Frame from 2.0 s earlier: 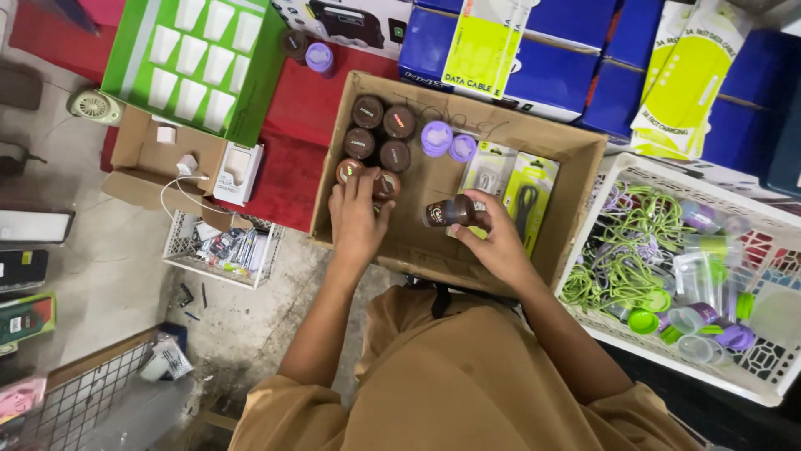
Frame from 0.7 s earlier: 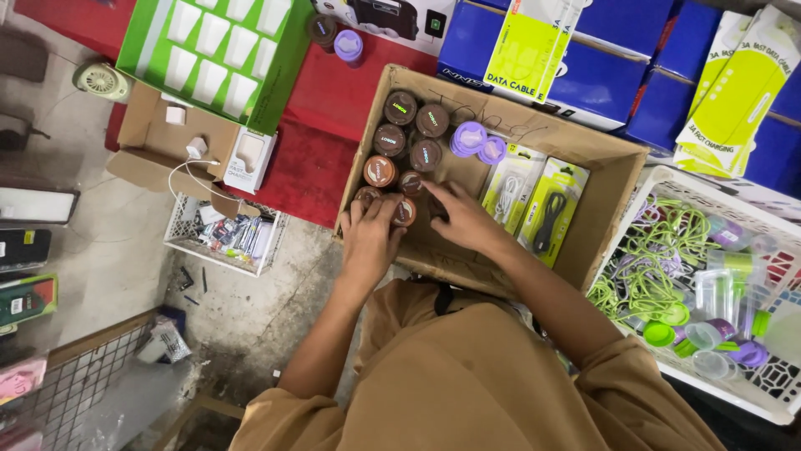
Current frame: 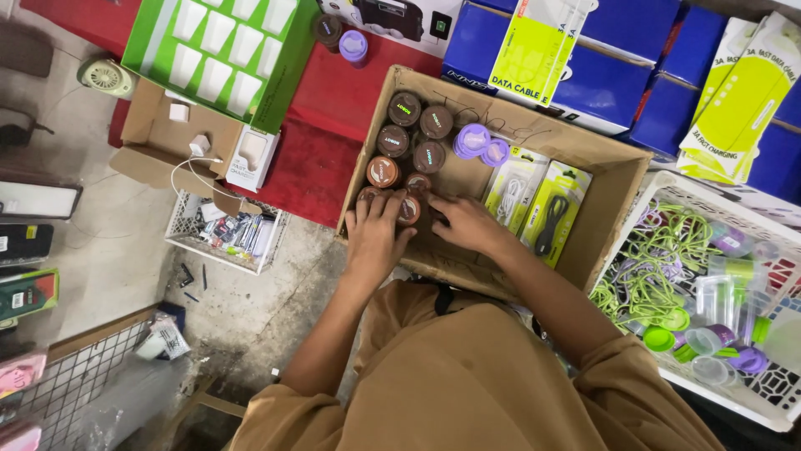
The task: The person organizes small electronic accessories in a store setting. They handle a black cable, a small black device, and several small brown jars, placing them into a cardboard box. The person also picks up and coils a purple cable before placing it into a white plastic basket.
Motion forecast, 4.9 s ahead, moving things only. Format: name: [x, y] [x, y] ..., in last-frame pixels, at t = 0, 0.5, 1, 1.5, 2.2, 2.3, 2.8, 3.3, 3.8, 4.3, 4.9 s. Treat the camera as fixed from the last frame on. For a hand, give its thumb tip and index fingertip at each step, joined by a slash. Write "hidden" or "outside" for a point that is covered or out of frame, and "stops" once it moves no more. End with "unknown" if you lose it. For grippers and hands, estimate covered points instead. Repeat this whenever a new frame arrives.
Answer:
brown jar with copper lid: [418, 185] [430, 187] [425, 182] [425, 178] [427, 178] [427, 178] [387, 179] [392, 185] [415, 178] stops
brown jar with dark lid: hidden hidden [468, 230] [475, 205] [453, 190] [444, 191] [427, 190] [421, 187] hidden hidden hidden
left hand: [411, 233]/[402, 190] [437, 226]/[453, 197] [451, 212]/[455, 194] [437, 203]/[441, 186] [431, 205]/[442, 174] [424, 203]/[432, 168] [384, 200]/[378, 166] [390, 201]/[386, 170] [418, 198]/[418, 169] [427, 192]/[419, 160] [430, 195]/[421, 164]
right hand: [435, 227]/[427, 195] [449, 236]/[456, 223] [470, 251]/[462, 221] [469, 223]/[471, 187] [446, 210]/[452, 174] [440, 212]/[442, 177] [424, 207]/[435, 176] [426, 204]/[430, 182] [430, 191]/[425, 184] stops

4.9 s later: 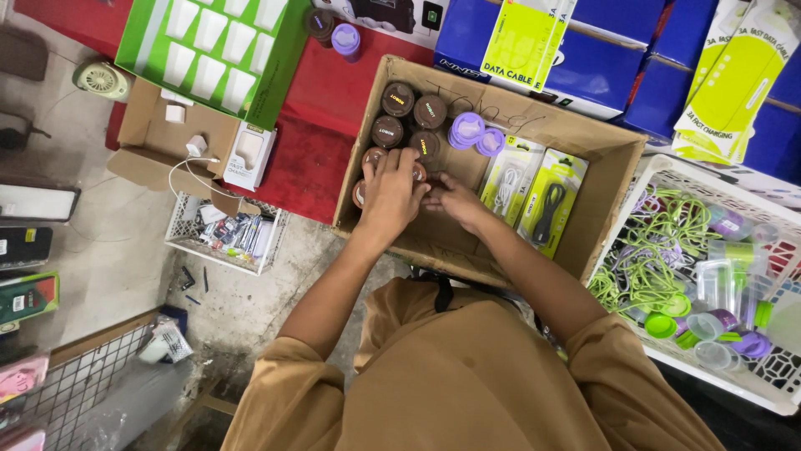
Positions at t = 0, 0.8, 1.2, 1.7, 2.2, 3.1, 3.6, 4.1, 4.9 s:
brown jar with copper lid: hidden hidden [403, 211] [402, 213] [403, 209] [404, 205] [402, 209] [409, 208] [585, 266]
left hand: [427, 189]/[417, 156] [431, 188]/[413, 153] [404, 216]/[392, 184] [394, 208]/[402, 189] [406, 218]/[401, 187] [400, 207]/[408, 184] [396, 205]/[396, 181] [413, 216]/[401, 189] [665, 320]/[668, 290]
right hand: [428, 188]/[424, 176] [424, 198]/[422, 182] [426, 197]/[424, 181] [423, 199]/[420, 186] [423, 200]/[419, 186] [420, 201]/[417, 189] [417, 208]/[415, 197] [445, 231]/[441, 214] [668, 315]/[654, 291]

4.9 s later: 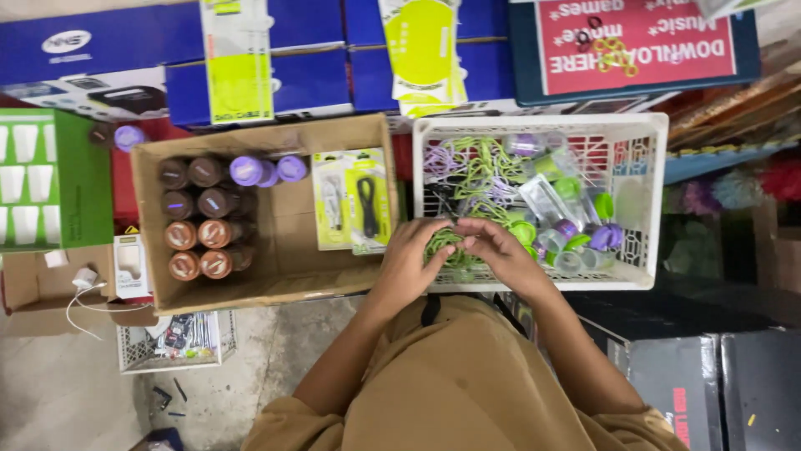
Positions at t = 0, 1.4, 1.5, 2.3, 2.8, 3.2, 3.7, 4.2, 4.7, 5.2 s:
purple cable: hidden [536, 186] [536, 186] [509, 204] [452, 209] [496, 235] [530, 217] [485, 228] [456, 227] [419, 222]
left hand: [450, 246]/[444, 219] [514, 197]/[517, 182] [509, 195]/[512, 180] [509, 221]/[506, 217] [458, 220]/[486, 215] [507, 213]/[510, 193] [537, 234]/[540, 203] [487, 219]/[488, 228] [431, 214]/[450, 226] [377, 205]/[400, 214]
right hand: [469, 241]/[460, 223] [541, 243]/[532, 228] [541, 246]/[533, 230] [520, 218]/[521, 191] [513, 207]/[515, 203] [537, 214]/[537, 212] [551, 214]/[550, 214] [526, 233]/[535, 192] [478, 224]/[481, 206] [465, 211]/[441, 204]

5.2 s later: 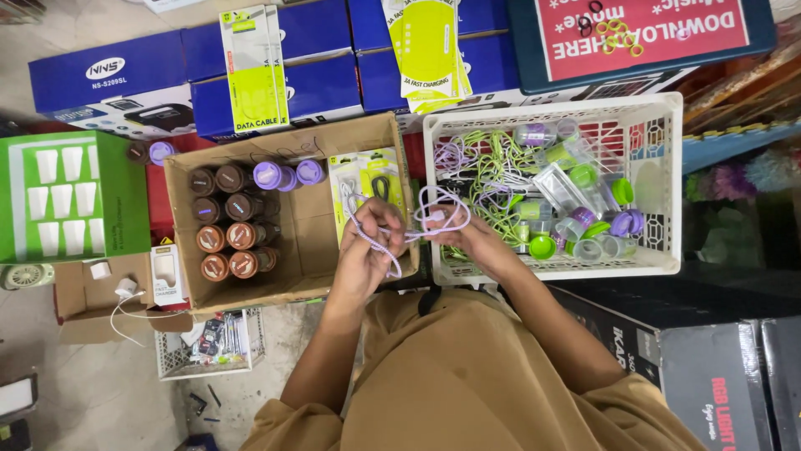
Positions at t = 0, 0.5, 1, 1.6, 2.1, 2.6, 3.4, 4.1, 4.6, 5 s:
purple cable: [413, 229] [397, 236] [419, 232] [460, 227] [479, 210] [481, 217] [472, 224] [504, 214] [470, 208] [457, 224]
left hand: [366, 220]/[389, 224] [362, 233]/[366, 230] [420, 240]/[417, 231] [468, 248]/[471, 237] [508, 251]/[485, 204] [441, 219]/[455, 228] [455, 258]/[464, 266] [455, 225]/[451, 221] [420, 195]/[426, 169] [409, 206]/[426, 186]
right hand: [457, 213]/[435, 210] [471, 185]/[459, 192] [452, 206]/[444, 205] [482, 199]/[467, 206] [485, 222]/[487, 215] [500, 190]/[486, 197] [513, 180]/[494, 204] [542, 174]/[529, 186] [479, 207]/[479, 214] [488, 194]/[464, 210]

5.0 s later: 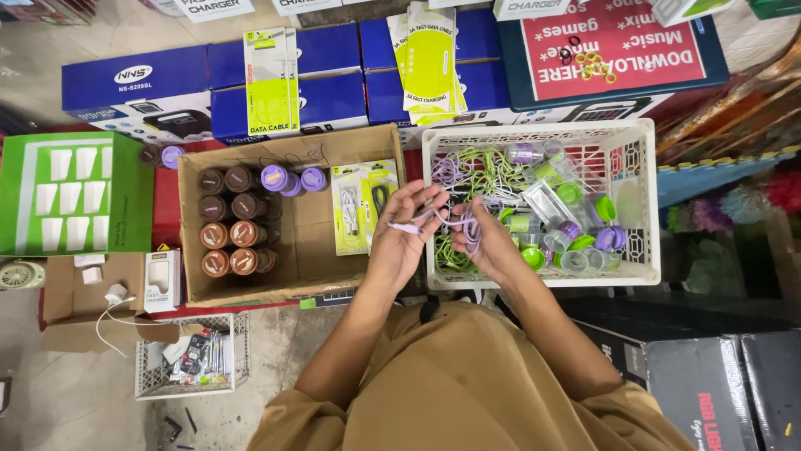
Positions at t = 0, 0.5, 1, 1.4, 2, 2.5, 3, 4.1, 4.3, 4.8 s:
purple cable: [451, 224] [442, 234] [421, 235] [415, 239] [423, 238] [468, 230] [500, 230] [505, 215] stops
left hand: [406, 201]/[422, 185] [387, 217]/[413, 223] [396, 261]/[399, 258] [376, 258]/[378, 234] [407, 245]/[394, 236] [457, 236]/[454, 219] [502, 257]/[506, 224] [501, 238]/[478, 200] [497, 234]/[481, 204] [492, 228]/[498, 201]
right hand: [479, 197]/[456, 213] [447, 220]/[440, 208] [450, 198]/[414, 215] [437, 203]/[410, 213] [438, 207]/[423, 220] [472, 203]/[462, 214] [497, 195]/[476, 207] [501, 203]/[503, 196] [506, 204]/[503, 193] [507, 194]/[489, 184]

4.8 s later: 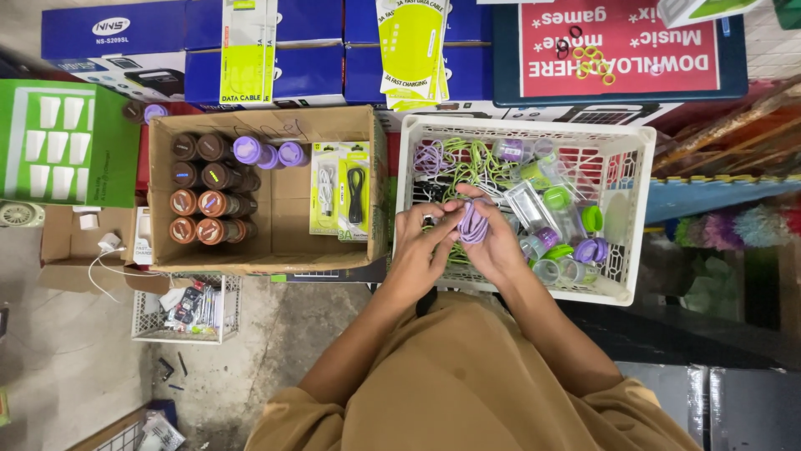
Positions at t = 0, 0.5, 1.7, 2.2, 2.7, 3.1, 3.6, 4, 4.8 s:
purple cable: [473, 223] [480, 222] [414, 229] [368, 218] [342, 225] [346, 235] [362, 239] [413, 235] [504, 267]
left hand: [454, 239]/[463, 212] [459, 240]/[454, 224] [396, 232]/[405, 212] [357, 223]/[370, 211] [337, 227]/[344, 210] [345, 242]/[346, 223] [359, 239]/[360, 222] [413, 241]/[409, 220] [512, 281]/[521, 240]
right hand: [479, 203]/[462, 190] [521, 195]/[480, 207] [405, 249]/[403, 207] [360, 234]/[358, 198] [326, 243]/[337, 202] [331, 247]/[346, 211] [354, 245]/[368, 225] [406, 241]/[414, 225] [500, 251]/[492, 241]

